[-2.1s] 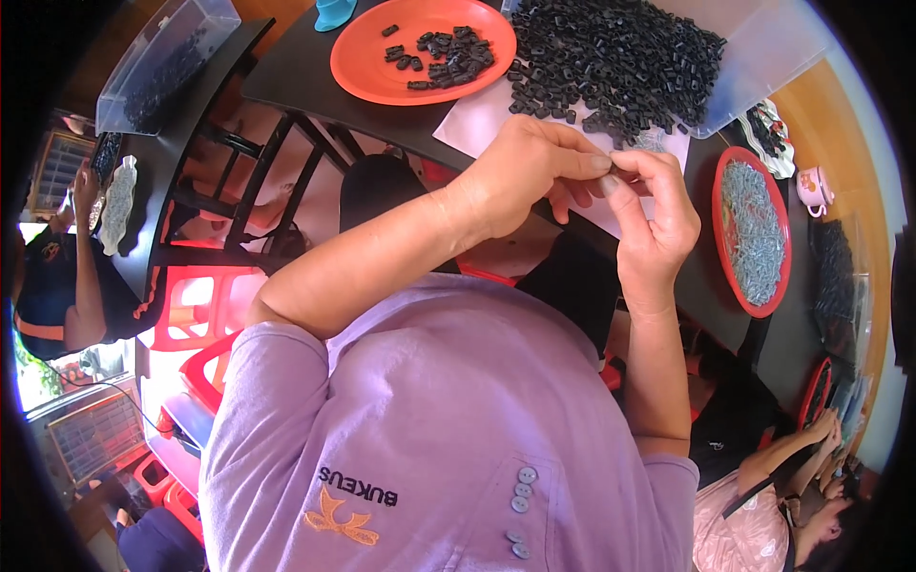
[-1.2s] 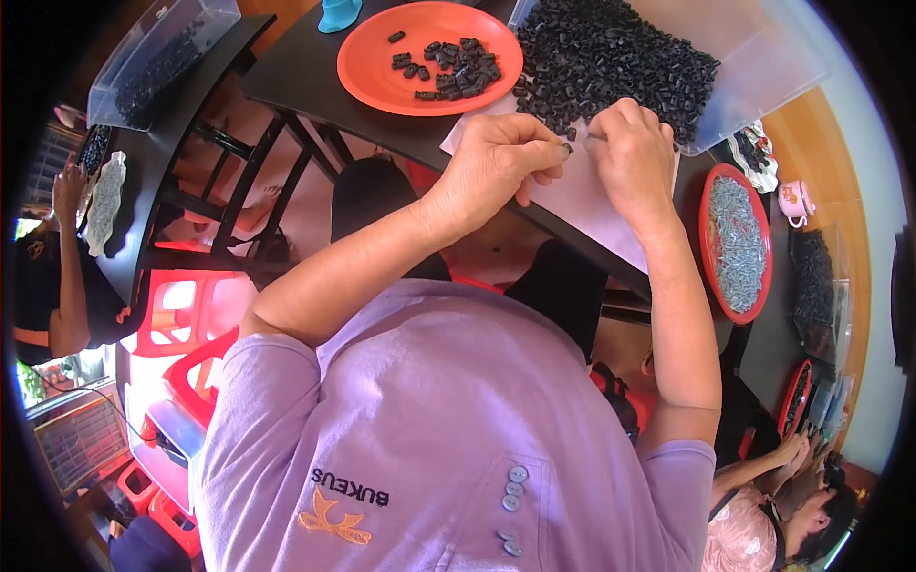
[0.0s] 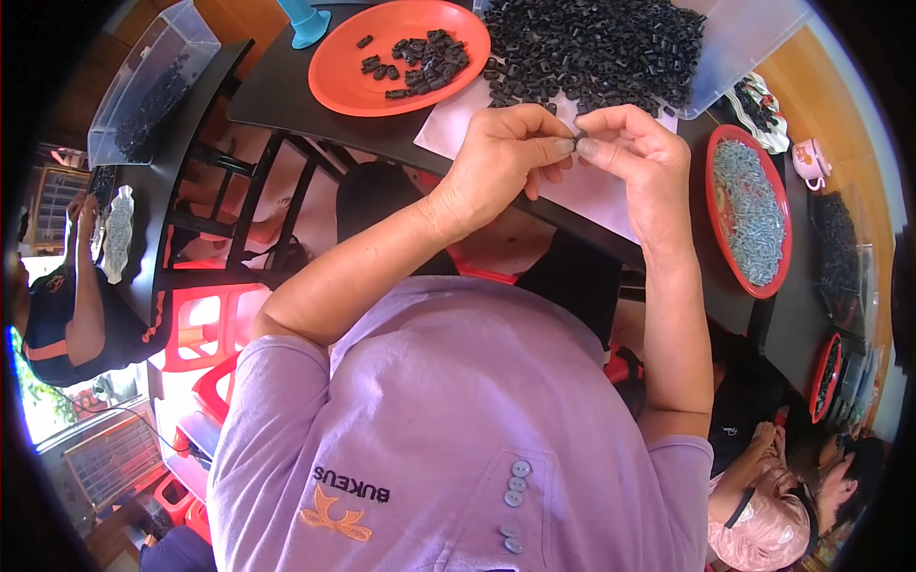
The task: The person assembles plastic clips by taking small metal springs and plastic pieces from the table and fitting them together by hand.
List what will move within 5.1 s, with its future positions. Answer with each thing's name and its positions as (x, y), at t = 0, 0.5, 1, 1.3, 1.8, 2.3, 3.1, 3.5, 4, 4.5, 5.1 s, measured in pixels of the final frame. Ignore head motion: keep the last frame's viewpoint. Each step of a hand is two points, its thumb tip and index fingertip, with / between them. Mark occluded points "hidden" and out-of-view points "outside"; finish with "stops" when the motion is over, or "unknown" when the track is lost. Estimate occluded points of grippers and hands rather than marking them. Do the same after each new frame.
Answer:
right hand: (587, 142)/(580, 123) (594, 147)/(583, 129) (607, 146)/(592, 120) (604, 139)/(600, 109) (603, 134)/(605, 106) (598, 136)/(601, 103) (611, 145)/(595, 118) (606, 146)/(595, 116) (606, 141)/(590, 130) stops

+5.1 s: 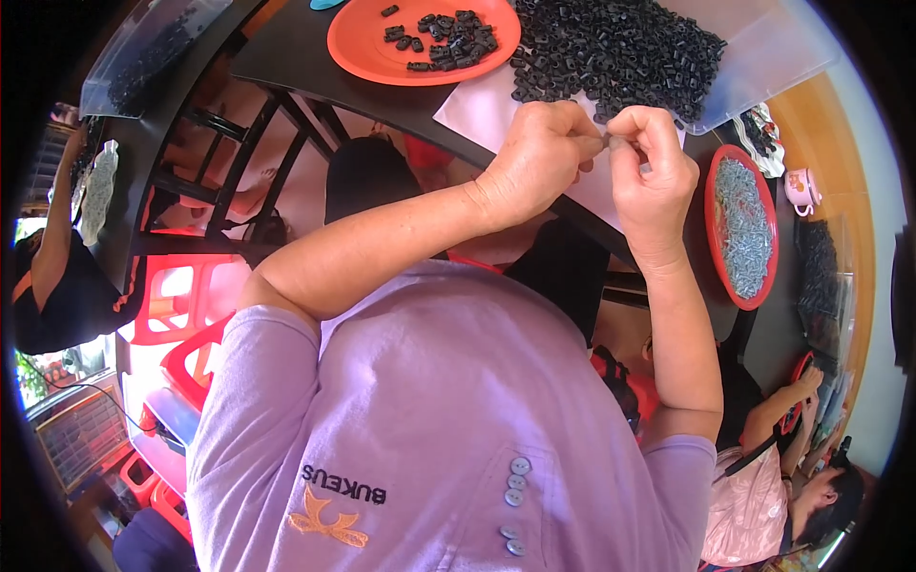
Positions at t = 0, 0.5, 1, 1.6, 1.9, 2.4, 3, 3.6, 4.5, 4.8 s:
left hand: (595, 147)/(593, 152) (599, 146)/(594, 159) (601, 149)/(596, 160) (583, 142)/(597, 149) (582, 141)/(598, 149) (494, 56)/(496, 45) (614, 177)/(617, 168) (648, 190)/(654, 183) (617, 175)/(621, 168) (622, 131)/(616, 114)
right hand: (624, 142)/(615, 128) (629, 147)/(613, 135) (628, 153)/(617, 139) (593, 150)/(595, 131) (595, 154)/(597, 130) (660, 181)/(651, 171) (673, 191)/(678, 183) (669, 184)/(668, 171) stops

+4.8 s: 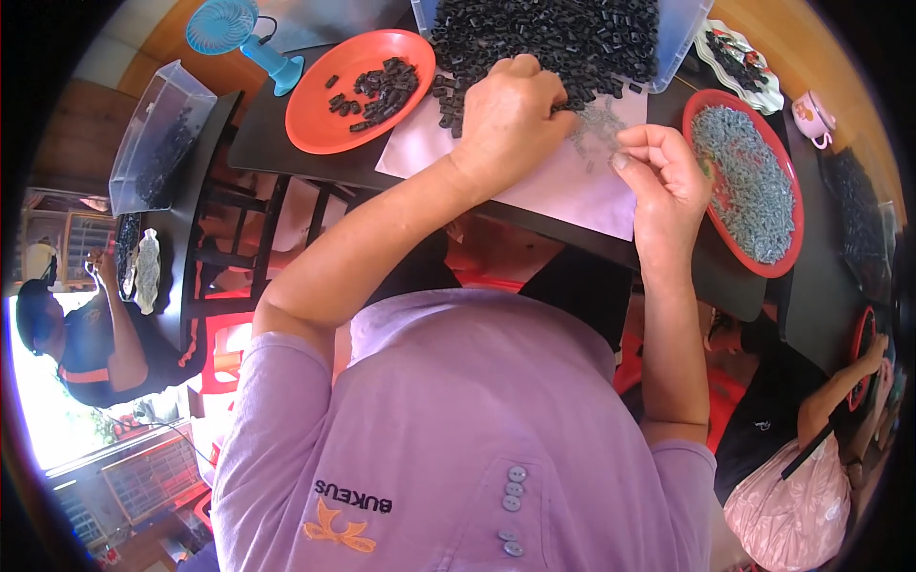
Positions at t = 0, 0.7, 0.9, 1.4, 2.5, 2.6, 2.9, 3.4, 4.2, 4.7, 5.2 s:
small black plastic clip piece: hidden hidden hidden (554, 135) (548, 153) (546, 155) (542, 150) (544, 160) (501, 170) stops
tiny metal spring: (617, 152) (606, 151) (601, 151) (607, 161) (553, 144) (546, 148) hidden hidden hidden hidden hidden
left hand: (566, 116)/(555, 102) (545, 162)/(554, 156) (546, 160)/(560, 154) (552, 145)/(561, 129) (540, 161)/(541, 137) (538, 160)/(537, 134) (532, 153)/(526, 129) (536, 165)/(547, 164) (496, 185)/(498, 178) stops
right hand: (621, 156)/(624, 139) (609, 158)/(610, 138) (603, 157)/(604, 138) (610, 164)/(613, 147) (566, 148)/(559, 130) (563, 152)/(548, 130) (560, 162)/(550, 135) (552, 166)/(548, 145) (503, 99)/(502, 96) (501, 87)/(489, 86) (499, 84)/(489, 85)

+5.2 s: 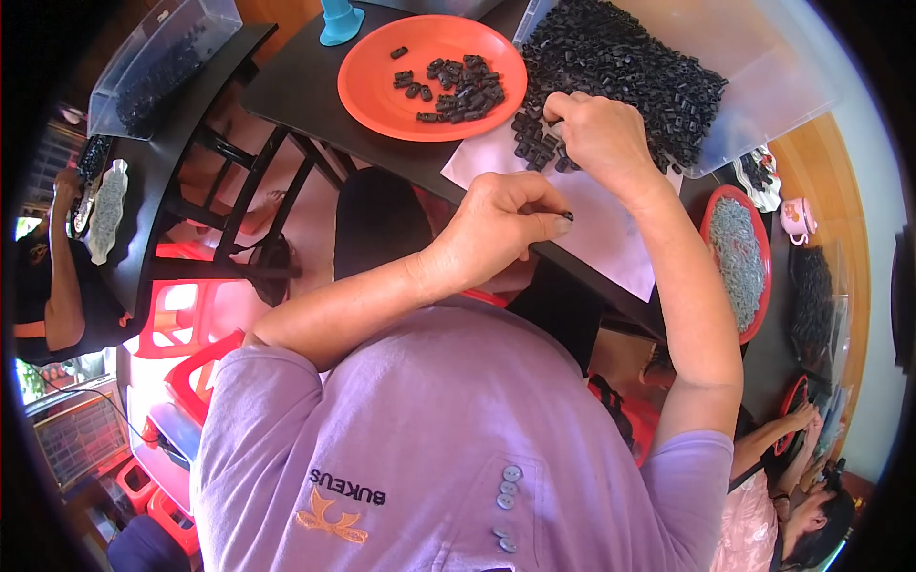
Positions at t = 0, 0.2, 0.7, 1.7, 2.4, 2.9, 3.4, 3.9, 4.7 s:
small black plastic clip piece: (567, 216) (567, 198) (600, 191) (593, 186) (606, 194) (610, 179) (613, 188) (614, 196) (612, 202)
small black plastic clip piece: hidden (578, 121) (611, 174) hidden (623, 186) (617, 188) (621, 188) (618, 194) (615, 199)
left hand: (563, 227)/(564, 223) (564, 211)/(564, 209) (597, 199)/(595, 197) (595, 202)/(593, 202) (602, 201)/(599, 201) (599, 187)/(598, 178) (604, 196)/(603, 194) (606, 205)/(604, 202) (604, 210)/(600, 210)
right hand: (568, 122)/(556, 119) (587, 129)/(584, 117) (621, 178)/(618, 172) (618, 196)/(615, 184) (629, 194)/(630, 184) (621, 194)/(620, 184) (632, 194)/(628, 182) (626, 199)/(623, 191) (629, 202)/(622, 181)

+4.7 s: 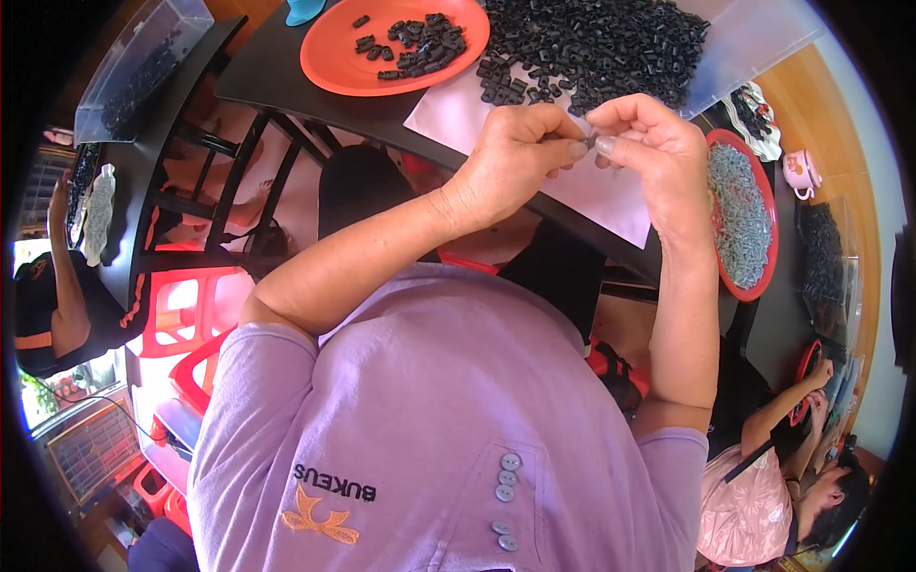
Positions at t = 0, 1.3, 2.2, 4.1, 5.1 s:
left hand: (582, 151)/(579, 153) (576, 153)/(575, 153) (567, 141)/(573, 149) (622, 184)/(627, 175) (649, 178)/(648, 182)
right hand: (608, 139)/(596, 118) (593, 145)/(582, 137) (569, 149)/(572, 119) (664, 180)/(668, 170) (656, 185)/(658, 171)

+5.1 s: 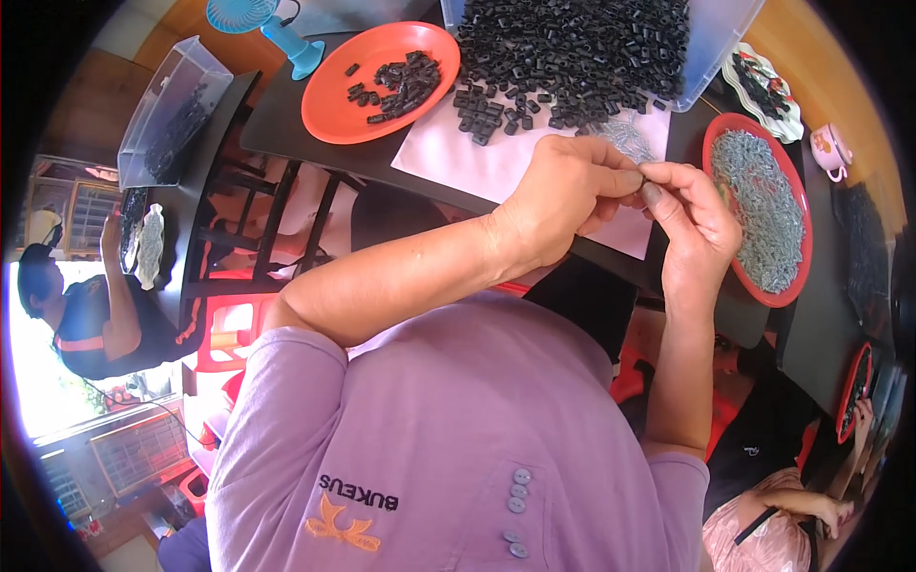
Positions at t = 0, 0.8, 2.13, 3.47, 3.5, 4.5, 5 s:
small black plastic clip piece: hidden hidden (557, 190) (538, 158) stops
tiny metal spring: (641, 177) (621, 168) (557, 198) hidden hidden hidden hidden
left hand: (636, 179)/(637, 185) (559, 132)/(558, 119) (550, 190)/(554, 189) (534, 171)/(536, 160) stops
right hand: (647, 186)/(648, 170) (623, 176)/(620, 163) (572, 199)/(559, 181) (553, 69)/(540, 67) (550, 70)/(538, 68) (561, 77)/(547, 71) (551, 85)/(538, 71)

